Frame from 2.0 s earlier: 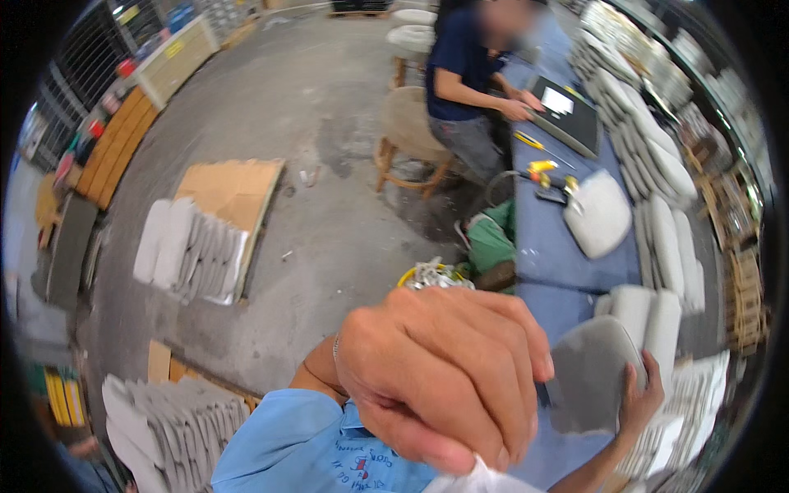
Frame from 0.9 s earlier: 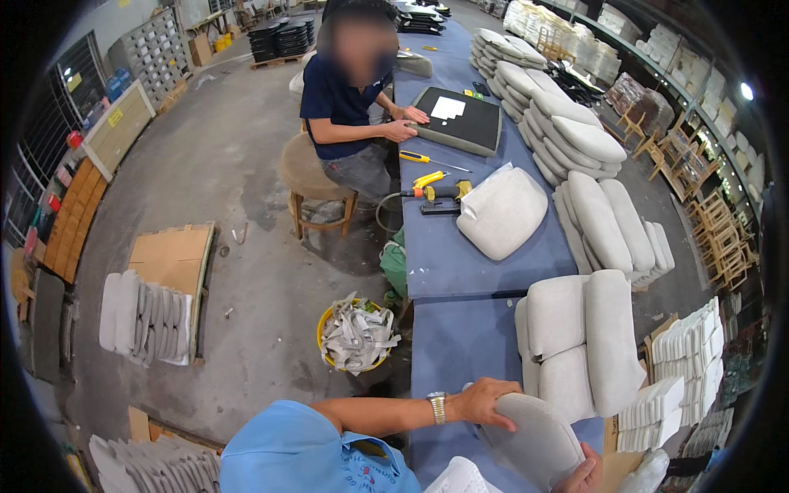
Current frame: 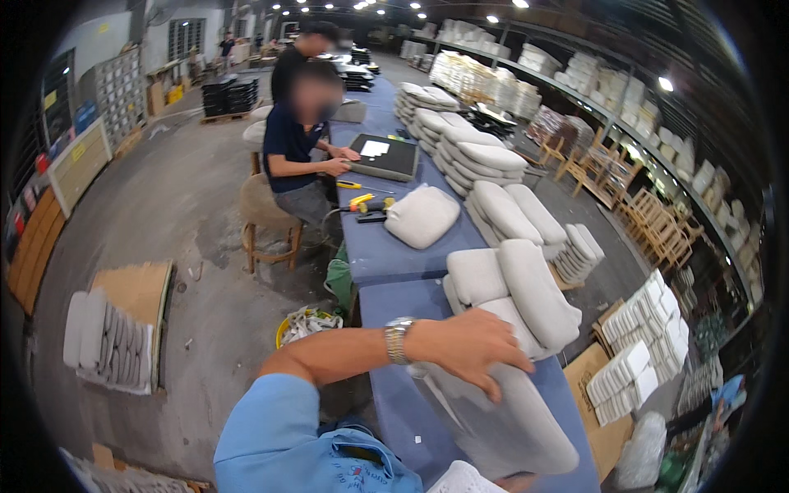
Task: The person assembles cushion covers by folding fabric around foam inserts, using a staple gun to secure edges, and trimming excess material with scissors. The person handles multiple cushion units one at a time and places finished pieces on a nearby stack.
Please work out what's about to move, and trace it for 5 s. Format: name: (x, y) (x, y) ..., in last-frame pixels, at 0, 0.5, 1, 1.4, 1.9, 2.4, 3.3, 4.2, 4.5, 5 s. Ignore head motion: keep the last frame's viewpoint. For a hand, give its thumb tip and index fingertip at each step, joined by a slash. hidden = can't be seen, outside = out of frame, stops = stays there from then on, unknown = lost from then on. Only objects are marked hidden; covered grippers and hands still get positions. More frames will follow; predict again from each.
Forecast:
gray fabric-covered cushion: (505, 419) (464, 422) (471, 403) (497, 416) (477, 382) (481, 401) (502, 400) (496, 412) (510, 437) (550, 429)
left hand: (489, 400)/(520, 369) (547, 408)/(553, 396) (450, 414)/(475, 377) (476, 435)/(493, 393) (468, 373)/(475, 358) (509, 372)/(512, 355) (544, 363)/(548, 356) (553, 380)/(559, 374) (573, 423)/(581, 418) (565, 433)/(576, 422)
right hand: (541, 462)/(535, 453) (558, 421)/(557, 399) (550, 397)/(530, 390) (578, 376)/(553, 374) (546, 358)/(533, 363) (545, 388)/(526, 378) (524, 419)/(521, 412) (587, 372)/(580, 378) (588, 413)/(591, 407) (603, 416)/(584, 421)

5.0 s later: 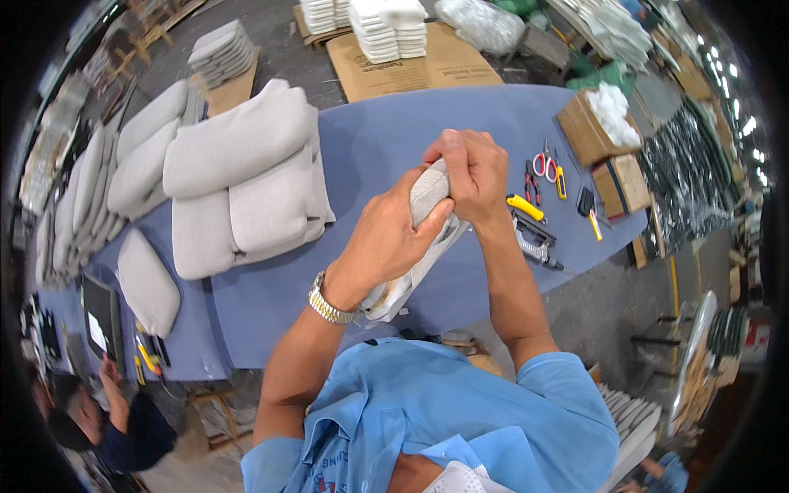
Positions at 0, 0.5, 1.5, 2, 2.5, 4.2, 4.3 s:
gray fabric-covered cushion: (429, 228) (462, 218) (425, 271) (461, 315) (465, 315) (396, 264) (400, 267)
left hand: (445, 208)/(429, 172) (478, 223)/(443, 155) (281, 197)/(288, 163) (516, 248)/(522, 241) (535, 233)/(503, 237) (390, 300)/(351, 251) (391, 300)/(354, 250)
right hand: (443, 136)/(434, 161) (477, 111)/(456, 142) (511, 303)/(491, 284) (486, 276)/(485, 239) (485, 288)/(491, 266) (429, 195)/(406, 208) (428, 206)/(412, 213)

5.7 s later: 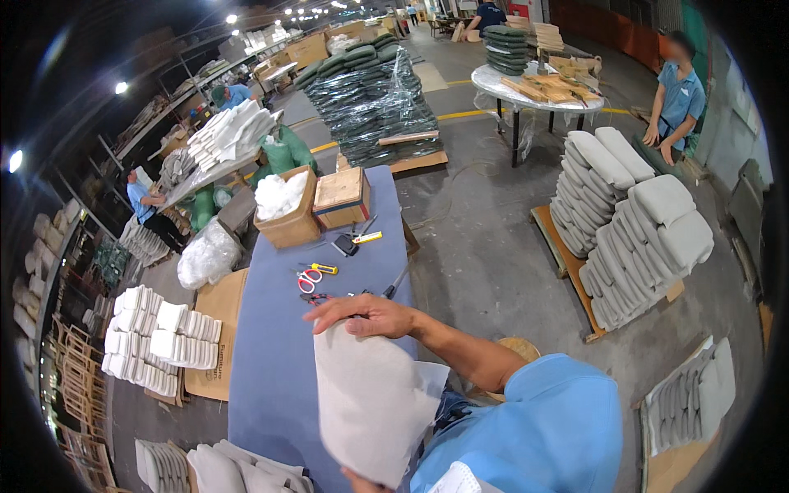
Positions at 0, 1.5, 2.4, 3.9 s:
gray fabric-covered cushion: (370, 401) (311, 425) (314, 384) (287, 392)
left hand: (352, 453)/(343, 451) (340, 449)/(350, 437) (278, 398)/(283, 401) (253, 398)/(249, 397)
right hand: (344, 334)/(319, 332) (354, 402)/(333, 402) (256, 379)/(245, 377) (249, 391)/(250, 393)

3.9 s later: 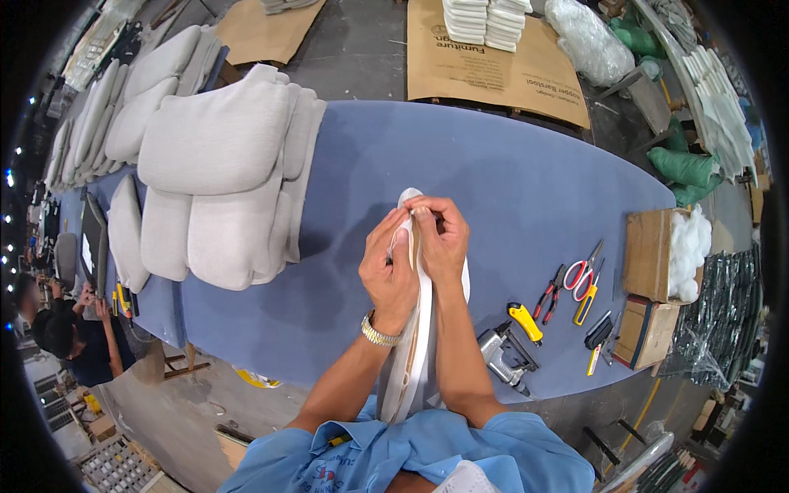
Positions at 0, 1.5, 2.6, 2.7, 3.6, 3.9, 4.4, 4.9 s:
gray fabric-covered cushion: (415, 318) (420, 304) (424, 290) (424, 291) (424, 295) (428, 295) (433, 305) (430, 297)
red and black pliers: (550, 293) (550, 293) (469, 244) (469, 243) (466, 282) (468, 291) (484, 292) (524, 288)
left hand: (403, 231)/(405, 213) (432, 174)/(426, 202) (419, 227)/(421, 210) (421, 229)/(424, 211) (464, 204)/(471, 209) (468, 221)/(478, 198) (466, 221)/(470, 189) (452, 219)/(449, 179)
right hand: (418, 206)/(415, 205) (535, 299)/(555, 295) (487, 268)/(469, 259) (485, 264)/(468, 256) (479, 267)/(459, 281) (481, 282)/(455, 296) (482, 302)/(470, 298) (504, 353)/(516, 327)

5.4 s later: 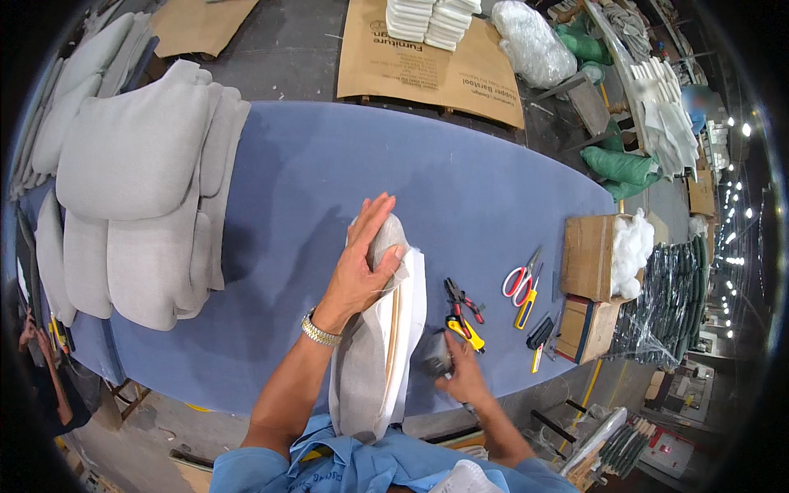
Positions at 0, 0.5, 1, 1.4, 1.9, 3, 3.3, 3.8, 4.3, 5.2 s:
gray fabric-covered cushion: (376, 333) (365, 329) (355, 325) (349, 314) (338, 292) (340, 459) (301, 468) (231, 466) outside outside
silver pneumatic staple gun: (439, 357) (431, 272) (413, 271) (419, 258) (413, 272) (398, 403) stops
left hand: (401, 251)/(390, 200) (395, 264)/(390, 205) (392, 269)/(389, 206) (392, 268)/(391, 204) (376, 193)/(380, 231) (360, 474)/(356, 478) (312, 477)/(262, 462) (242, 489)/(197, 459) outside/(178, 487) outside/(182, 492)
right hand: (445, 373)/(449, 330) (453, 305)/(426, 237) (445, 314)/(406, 235) (433, 287)/(404, 231) (396, 283)/(377, 225) (427, 338)/(428, 308) (289, 455)/(263, 426) (227, 451)/(219, 429) (190, 492)/(197, 459) (192, 490)/(190, 463)

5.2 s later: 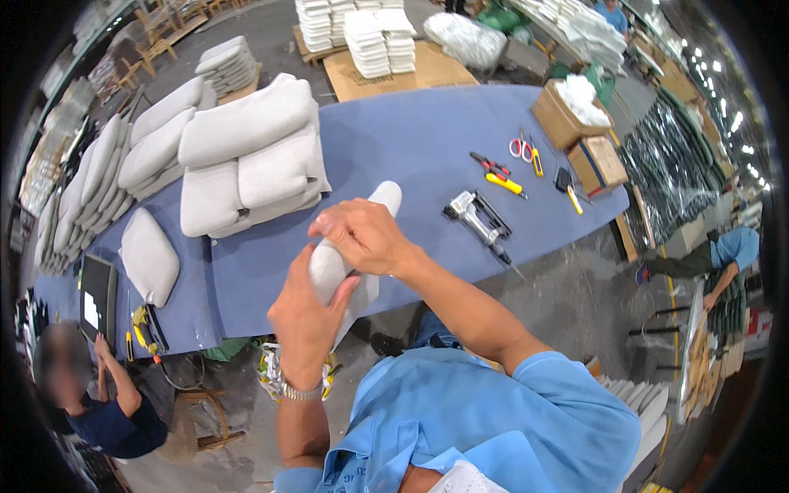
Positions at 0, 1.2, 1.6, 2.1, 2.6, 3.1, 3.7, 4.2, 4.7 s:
gray fabric-covered cushion: (348, 261) (373, 216) (381, 207) (389, 203) (378, 212) (385, 220) (384, 198) (388, 202) (373, 225)
left hand: (356, 280)/(310, 247) (375, 262)/(345, 248) (387, 247)/(353, 234) (400, 248)/(366, 232) (398, 241)/(362, 214) (384, 183)/(353, 168) (401, 256)/(363, 236) (397, 245)/(357, 223) (351, 142)/(336, 149)
right hand: (327, 222)/(324, 232) (398, 215)/(402, 222) (411, 210)/(414, 220) (414, 189)/(410, 187) (388, 178)/(394, 199) (394, 182)/(396, 196) (407, 223)/(405, 242) (410, 225)/(413, 246) (398, 232)/(399, 257)

